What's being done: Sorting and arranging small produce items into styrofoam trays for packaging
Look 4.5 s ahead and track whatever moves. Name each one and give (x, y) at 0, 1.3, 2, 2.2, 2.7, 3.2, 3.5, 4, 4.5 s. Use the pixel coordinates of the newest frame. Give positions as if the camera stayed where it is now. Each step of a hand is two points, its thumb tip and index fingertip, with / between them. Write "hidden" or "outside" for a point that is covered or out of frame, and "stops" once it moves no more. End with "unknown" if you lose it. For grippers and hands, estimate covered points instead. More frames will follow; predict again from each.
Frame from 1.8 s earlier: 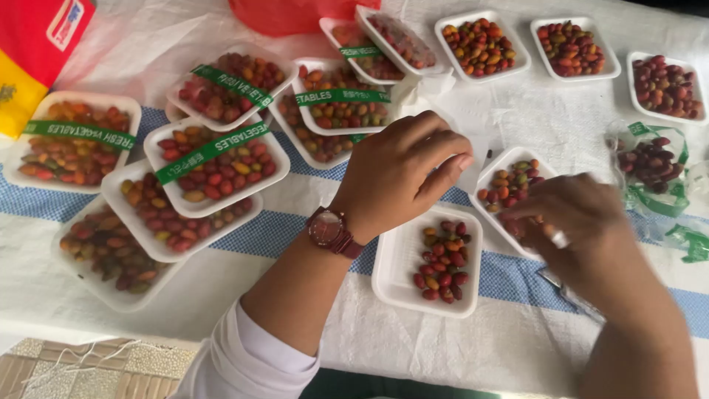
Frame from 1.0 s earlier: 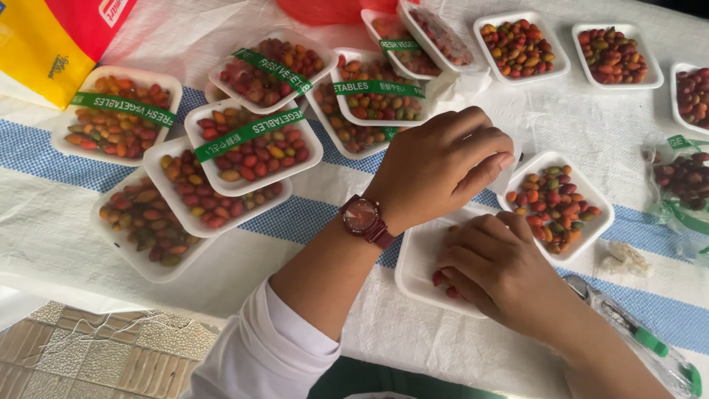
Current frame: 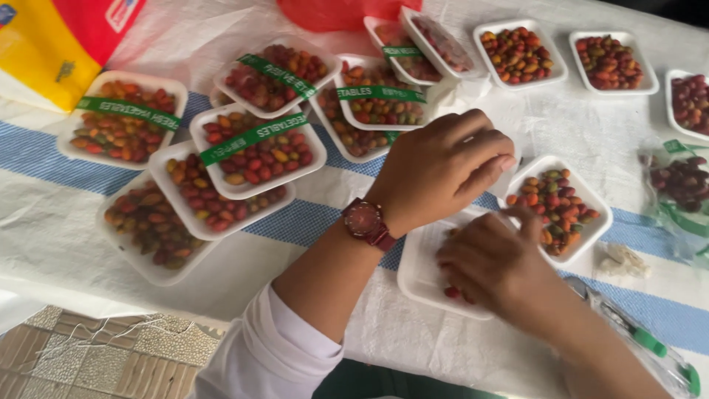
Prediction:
left hand: (505, 154)/(503, 159) (503, 156)/(502, 159) (477, 237)/(479, 226) (458, 258)/(470, 241) (450, 220)/(448, 211) (449, 197)/(448, 192) (449, 196)/(447, 195) (455, 197)/(459, 191) (463, 206)/(460, 201)
right hand: (442, 267)/(442, 260) (445, 279)/(444, 270) (514, 238)/(508, 229) (513, 240)/(500, 223) (472, 243)/(468, 233) (462, 236)/(457, 233) (452, 247)/(442, 243) (461, 242)/(455, 244) (521, 211)/(523, 203)

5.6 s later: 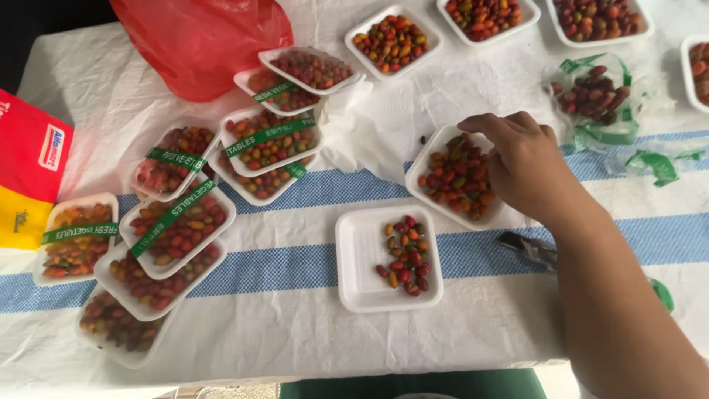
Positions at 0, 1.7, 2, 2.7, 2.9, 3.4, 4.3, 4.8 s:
white foam tray full of red, orange and green fruits: (461, 176) (461, 176) (461, 176) (461, 176) (461, 176) (461, 176) (469, 178) (495, 103)
right hand: (504, 157)/(464, 130) (489, 145)/(476, 127) (418, 219)/(393, 214) (500, 155)/(466, 152) (524, 155)/(484, 158) (513, 161)/(473, 170) (517, 148)/(505, 148) (554, 100)/(551, 88)

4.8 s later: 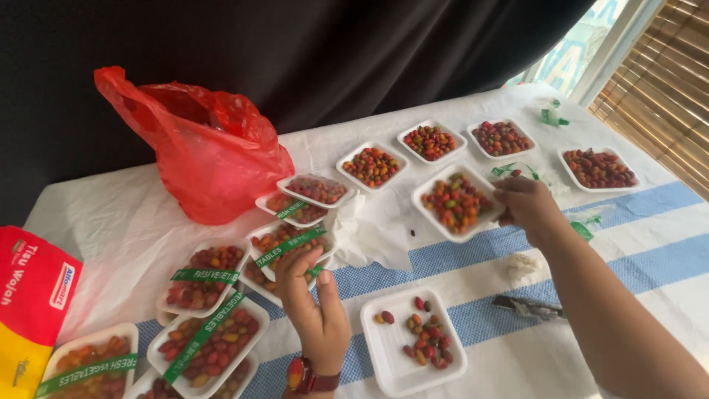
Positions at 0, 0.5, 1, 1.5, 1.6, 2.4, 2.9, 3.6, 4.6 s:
white foam tray full of red, orange and green fruits: (458, 202) (423, 194) (421, 198) (414, 199) (419, 199) (395, 187) (388, 173) (366, 198) (366, 198)
left hand: (320, 272)/(320, 249) (312, 269)/(312, 247) (316, 268)/(318, 247) (318, 268)/(320, 248) (320, 269)/(321, 248) (319, 270)/(322, 249) (308, 264)/(308, 243) (306, 265)/(300, 246) (382, 294)/(380, 279)
right hand: (496, 196)/(491, 188) (463, 192)/(458, 188) (459, 191)/(454, 189) (451, 187)/(446, 187) (457, 187)/(451, 186) (432, 178)/(434, 175) (415, 191)/(429, 175) (532, 258)/(518, 242) (444, 319)/(437, 310)

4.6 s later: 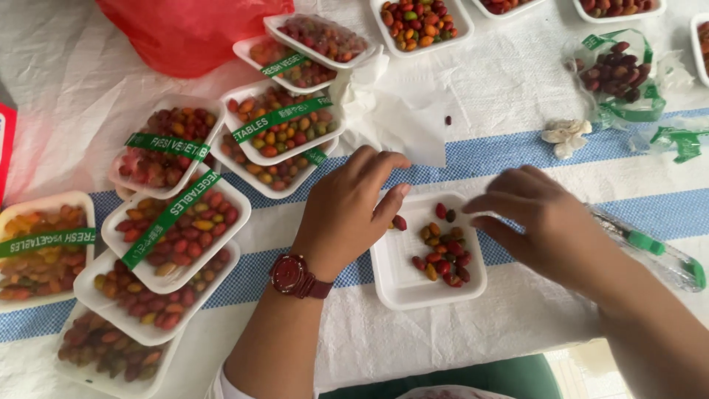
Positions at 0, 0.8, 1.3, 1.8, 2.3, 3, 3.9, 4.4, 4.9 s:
left hand: (404, 187)/(404, 168) (402, 188)/(405, 172) (393, 186)/(395, 167) (394, 185)/(398, 166) (395, 186)/(395, 168) (395, 185)/(397, 167) (394, 188)/(395, 169) (393, 190)/(391, 173) (385, 192)/(382, 181)
right hand: (476, 225)/(469, 213) (660, 51)/(640, 60) (456, 261)/(462, 248) (463, 253)/(465, 234) (462, 261)/(463, 253) (454, 265)/(455, 260) (474, 254)/(467, 241) (654, 71)/(651, 59) (465, 214)/(437, 215)

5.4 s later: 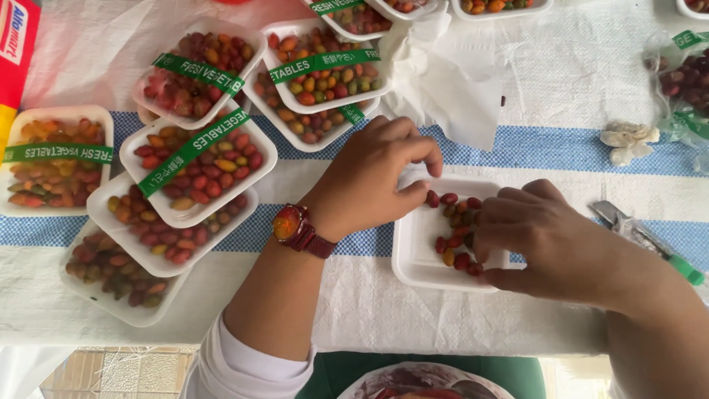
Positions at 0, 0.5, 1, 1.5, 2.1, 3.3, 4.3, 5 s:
left hand: (421, 186)/(429, 177) (419, 199)/(437, 193) (427, 208)/(428, 199) (437, 205)/(434, 183) (435, 198)/(435, 179) (458, 201)/(457, 167) (440, 222)/(457, 167) (454, 218)/(463, 179)
right hand: (478, 276)/(484, 259) (493, 237)/(484, 227) (492, 236)/(485, 229) (493, 256)/(500, 243) (502, 226)/(512, 218) (499, 215)/(492, 208) (516, 189)/(502, 188) (509, 202)/(502, 194)

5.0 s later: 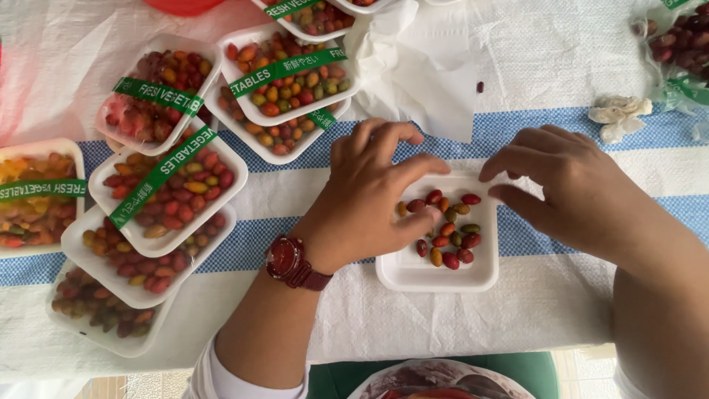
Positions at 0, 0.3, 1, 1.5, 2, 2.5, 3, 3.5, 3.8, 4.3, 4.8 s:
left hand: (435, 217)/(440, 176) (466, 275)/(474, 151) (464, 240)/(477, 148) (435, 195)/(450, 131) (428, 193)/(440, 135) (420, 191)/(426, 147) (415, 194)/(413, 145) (411, 186)/(409, 148) (406, 179)/(407, 154) stops
right hand: (492, 193)/(485, 186) (473, 250)/(482, 236) (469, 251)/(470, 237) (477, 254)/(474, 235) (467, 249)/(461, 229) (700, 26)/outside (454, 245)/(447, 237) (427, 253)/(430, 241) (439, 208)/(423, 193) (468, 214)/(441, 211) outside

